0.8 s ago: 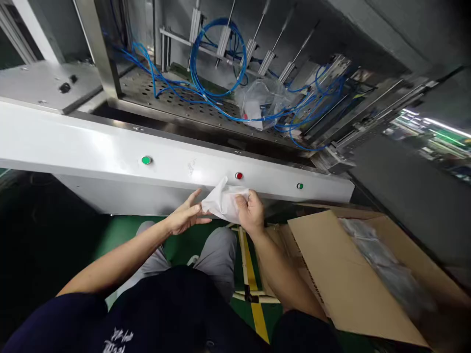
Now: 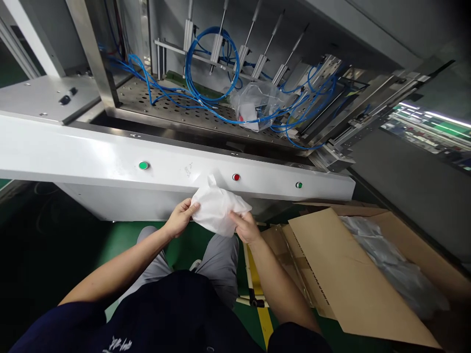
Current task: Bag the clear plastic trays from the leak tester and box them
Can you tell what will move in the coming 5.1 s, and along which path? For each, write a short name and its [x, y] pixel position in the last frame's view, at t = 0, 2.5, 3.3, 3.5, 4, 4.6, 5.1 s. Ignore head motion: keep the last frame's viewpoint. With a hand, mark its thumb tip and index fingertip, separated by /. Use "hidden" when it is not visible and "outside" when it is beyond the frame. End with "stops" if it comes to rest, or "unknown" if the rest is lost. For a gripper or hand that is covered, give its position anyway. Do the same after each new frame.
white soft bag: [217, 209] [208, 238] [212, 222] [213, 218] [212, 211] [221, 211] [222, 194]
left hand: [200, 203]/[201, 205] [197, 212]/[193, 213] [185, 198]/[191, 204] [196, 212]/[193, 217] [190, 201]/[186, 206] [189, 193]/[186, 189] [213, 205]/[213, 200]
right hand: [230, 211]/[225, 202] [240, 211]/[216, 220] unknown

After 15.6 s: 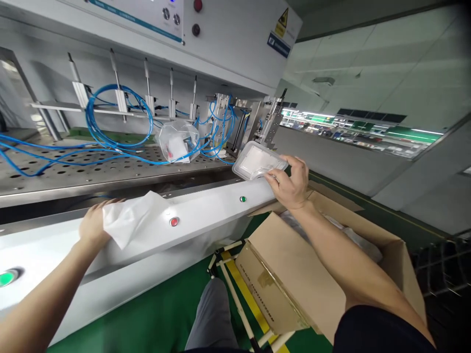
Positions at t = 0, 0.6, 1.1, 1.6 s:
white soft bag: [134, 218] [130, 286] [115, 300] [125, 311]
clear plastic tray: [258, 162] [185, 213] [100, 331] [158, 276]
left hand: [118, 210]/[123, 203] [118, 254]/[128, 243] [128, 264]/[129, 257] [128, 274]/[139, 265]
right hand: [265, 173]/[269, 171] [196, 229]/[201, 227] [133, 313]/[141, 312] [176, 273]/[181, 270]

